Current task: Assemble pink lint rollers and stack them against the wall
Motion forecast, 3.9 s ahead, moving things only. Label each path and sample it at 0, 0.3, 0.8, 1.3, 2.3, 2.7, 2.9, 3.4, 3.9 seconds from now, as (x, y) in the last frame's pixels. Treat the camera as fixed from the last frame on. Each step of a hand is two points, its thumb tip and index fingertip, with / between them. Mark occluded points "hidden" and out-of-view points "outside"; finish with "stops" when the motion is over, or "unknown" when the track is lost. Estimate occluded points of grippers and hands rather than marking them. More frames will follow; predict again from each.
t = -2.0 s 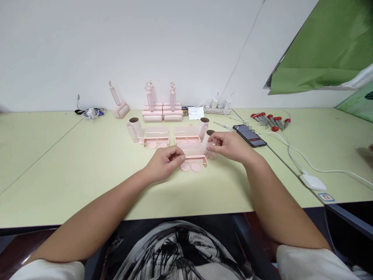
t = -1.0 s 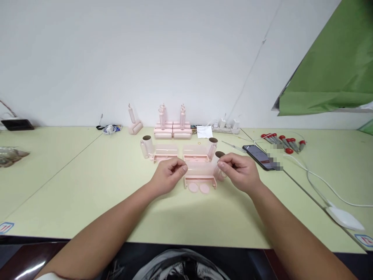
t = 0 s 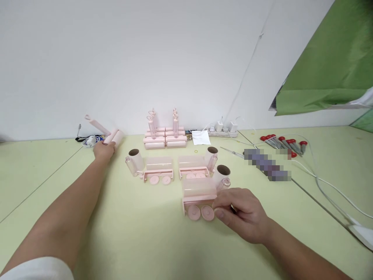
pink roller head frame: (111, 136) (85, 127) (146, 181) (100, 162) (167, 197) (177, 203) (172, 241) (182, 254) (184, 251)
translucent roller cover: (117, 139) (98, 126) (162, 176) (162, 178) (155, 194) stops
white adhesive roll: hidden hidden hidden (110, 163) (180, 202) (188, 206) (180, 233) (179, 231) (178, 226)
translucent pink handle tube: (100, 128) (50, 129) (114, 195) (66, 169) (139, 194) (155, 201) (139, 267) outside outside
pink heart-loop handle cap: (89, 118) (2, 131) (67, 214) (22, 182) (104, 198) (100, 256) outside outside outside
left hand: (117, 142)/(108, 141) (98, 141)/(94, 141) (142, 187)/(147, 187) (85, 159)/(92, 167) (110, 172)/(132, 168) (149, 200)/(153, 196) (159, 216)/(166, 206) (170, 239)/(162, 223) (173, 234)/(160, 222)
right hand: (216, 208)/(216, 215) (212, 193)/(215, 201) (153, 196)/(156, 172) (168, 194)/(166, 175) (167, 199)/(169, 189) (175, 203)/(178, 191) (165, 232)/(166, 219) (167, 247)/(168, 227) (168, 250)/(163, 222)

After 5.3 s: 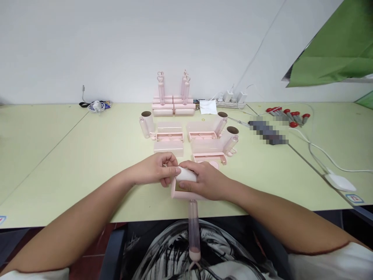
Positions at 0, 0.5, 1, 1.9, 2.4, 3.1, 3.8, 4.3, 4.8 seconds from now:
pink roller head frame: (191, 195) (190, 195) (189, 196) (188, 193) (187, 193) (188, 193) (185, 190) stops
white adhesive roll: (190, 176) (188, 174) (187, 175) (188, 172) (187, 170) (184, 172) (180, 159) (179, 153) (180, 152)
translucent pink handle tube: (194, 224) (194, 222) (194, 224) (188, 220) (190, 221) (188, 222) (178, 217) stops
pink heart-loop handle cap: (195, 262) (196, 260) (197, 262) (188, 258) (191, 259) (188, 259) (173, 255) stops
pink round end cap: hidden hidden hidden hidden hidden hidden (164, 156) (162, 147) (163, 147)
left hand: (184, 171)/(177, 170) (176, 176)/(174, 171) (169, 179)/(172, 174) (180, 175)/(175, 168) (181, 175)/(176, 168) (178, 178)/(173, 171) (174, 159)/(171, 157) (171, 150)/(171, 146) (172, 150)/(169, 145)
right hand: (178, 185)/(176, 172) (177, 185)/(175, 173) (178, 186)/(176, 177) (178, 182)/(174, 170) (177, 178)/(175, 170) (181, 179)/(177, 166) (196, 163)/(186, 150) (195, 161)/(186, 149) (196, 159)/(188, 148)

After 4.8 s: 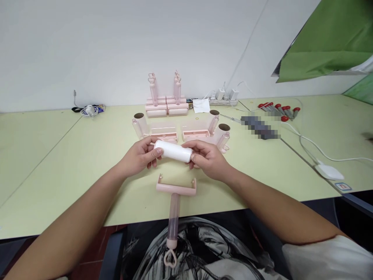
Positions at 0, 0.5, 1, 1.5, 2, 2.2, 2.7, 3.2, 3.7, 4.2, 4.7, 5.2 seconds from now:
pink roller head frame: (176, 189) (176, 189) (176, 189) (176, 189) (176, 189) (176, 189) (176, 189) (176, 189) (176, 189) (176, 189) (172, 192) (176, 171)
white adhesive roll: (174, 152) (174, 151) (174, 150) (177, 148) (182, 142) (182, 143) (179, 147) (133, 132) (134, 141) stops
translucent pink handle tube: (174, 216) (174, 216) (174, 216) (174, 216) (174, 216) (174, 216) (174, 216) (174, 216) (174, 216) (174, 216) (174, 218) (168, 204)
pink heart-loop handle cap: (170, 254) (170, 254) (170, 254) (170, 254) (170, 254) (170, 254) (170, 254) (170, 254) (170, 254) (170, 254) (167, 252) (151, 239)
pink round end cap: (156, 148) (155, 147) (154, 146) (151, 159) hidden hidden hidden (155, 165) stops
pink round end cap: (191, 156) (193, 154) (192, 156) (198, 159) (201, 155) (202, 155) (199, 158) (191, 163) (182, 166) (169, 163) (172, 167) (172, 167)
left hand: (165, 150)/(163, 145) (164, 154)/(155, 143) (164, 153)/(152, 141) (161, 146)/(151, 146) (163, 160)/(169, 159) (162, 164)/(170, 161) (168, 155)/(167, 147) (127, 127)/(120, 128) (140, 139)/(132, 137) (140, 140)/(130, 132) (139, 138)/(129, 127) (162, 164)/(155, 168)
right hand: (189, 158)/(182, 148) (192, 155)/(184, 146) (187, 152)/(183, 145) (191, 146)/(187, 143) (195, 141)/(191, 138) (195, 141)/(191, 138) (192, 145)/(188, 142) (189, 167)/(186, 160) (180, 167)/(171, 160) (170, 163)/(168, 163) (173, 188)/(182, 184) (178, 179)/(188, 181)

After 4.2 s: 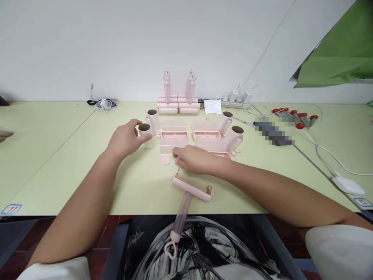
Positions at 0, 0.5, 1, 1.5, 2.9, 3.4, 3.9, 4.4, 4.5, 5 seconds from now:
pink roller head frame: (192, 189) (186, 187) (194, 166) (203, 160) (193, 145) (170, 152) (169, 155) (168, 156) (171, 156) (176, 158)
translucent pink handle tube: (182, 213) (182, 214) (177, 199) (176, 163) (170, 163) (164, 187) (167, 189) (156, 177) (149, 158) (162, 157)
pink heart-loop handle cap: (172, 246) (172, 247) (158, 232) hidden hidden hidden hidden hidden hidden hidden
left hand: (151, 135)/(142, 127) (151, 134)/(142, 122) (173, 160)/(166, 163) (180, 170)/(185, 170) (178, 169)/(168, 167) (160, 199)/(158, 195) (164, 200)/(163, 196) (156, 193)/(151, 184) (157, 172)/(146, 165) (165, 163)/(158, 163)
right hand: (179, 160)/(176, 160) (182, 185)/(191, 182) (188, 177)/(197, 180) (192, 159)/(187, 158) (193, 146)/(193, 148) (178, 153)/(182, 155) (177, 153)/(178, 153) (170, 170)/(170, 170) (173, 170)/(170, 169) (173, 180)/(174, 177)

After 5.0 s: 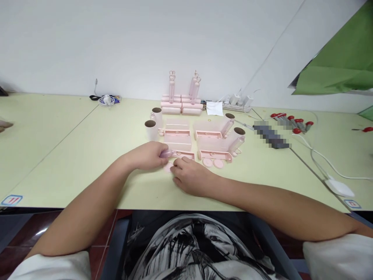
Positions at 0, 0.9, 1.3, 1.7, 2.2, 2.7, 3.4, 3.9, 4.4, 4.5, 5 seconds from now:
pink roller head frame: (181, 155) (179, 150) (178, 150) (181, 145) stops
translucent pink handle tube: (166, 154) (165, 156) (165, 154) (166, 150) (167, 149) (166, 148) (156, 132) (145, 124) (148, 127) (152, 127) (184, 163)
pink round end cap: (168, 167) (168, 167) (168, 167) (168, 167) (168, 167) (168, 167) (170, 162) (170, 160) (175, 157) stops
pink round end cap: (207, 163) (207, 163) (207, 163) (207, 163) (207, 163) (207, 163) (207, 163) (207, 163) (206, 162) (205, 159) (205, 152)
left hand: (167, 160)/(161, 160) (166, 168)/(161, 165) (170, 164)/(161, 163) (173, 158)/(162, 156) (174, 157)/(164, 157) (171, 156)/(163, 156) (163, 136)/(156, 139) (155, 127)/(152, 130) (158, 129)/(154, 134) (161, 132)/(156, 135) (184, 165)/(181, 165)
right hand: (175, 177)/(175, 174) (174, 168)/(176, 163) (178, 167)/(173, 163) (204, 182)/(201, 167) (201, 172)/(200, 157) (199, 168)/(199, 155) (162, 173)/(161, 155) (168, 172)/(167, 160) (203, 188)/(203, 168) (201, 182)/(201, 164) (201, 171)/(200, 157)

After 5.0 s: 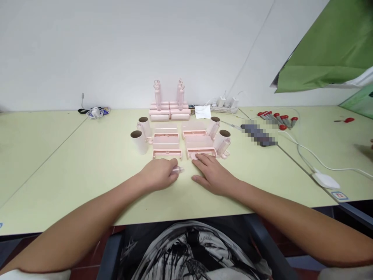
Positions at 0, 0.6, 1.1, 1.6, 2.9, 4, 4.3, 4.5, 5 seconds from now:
translucent pink handle tube: (175, 170) (185, 154) (196, 152) (205, 160) (201, 159) (191, 177) (141, 148) (127, 143) (136, 150)
left hand: (175, 172)/(173, 172) (183, 163)/(180, 156) (187, 160)/(185, 154) (198, 171)/(191, 168) (143, 167)/(141, 164) (191, 177)/(191, 167) (144, 146)/(138, 143) (135, 148)/(125, 145) (142, 150)/(128, 148)
right hand: (193, 176)/(192, 161) (187, 166)/(186, 150) (202, 148)/(198, 150) (200, 161)/(194, 163) (191, 166)/(187, 157) (190, 180)/(194, 192) (186, 171)/(178, 178) (183, 178)/(179, 179) (183, 181)/(179, 179)

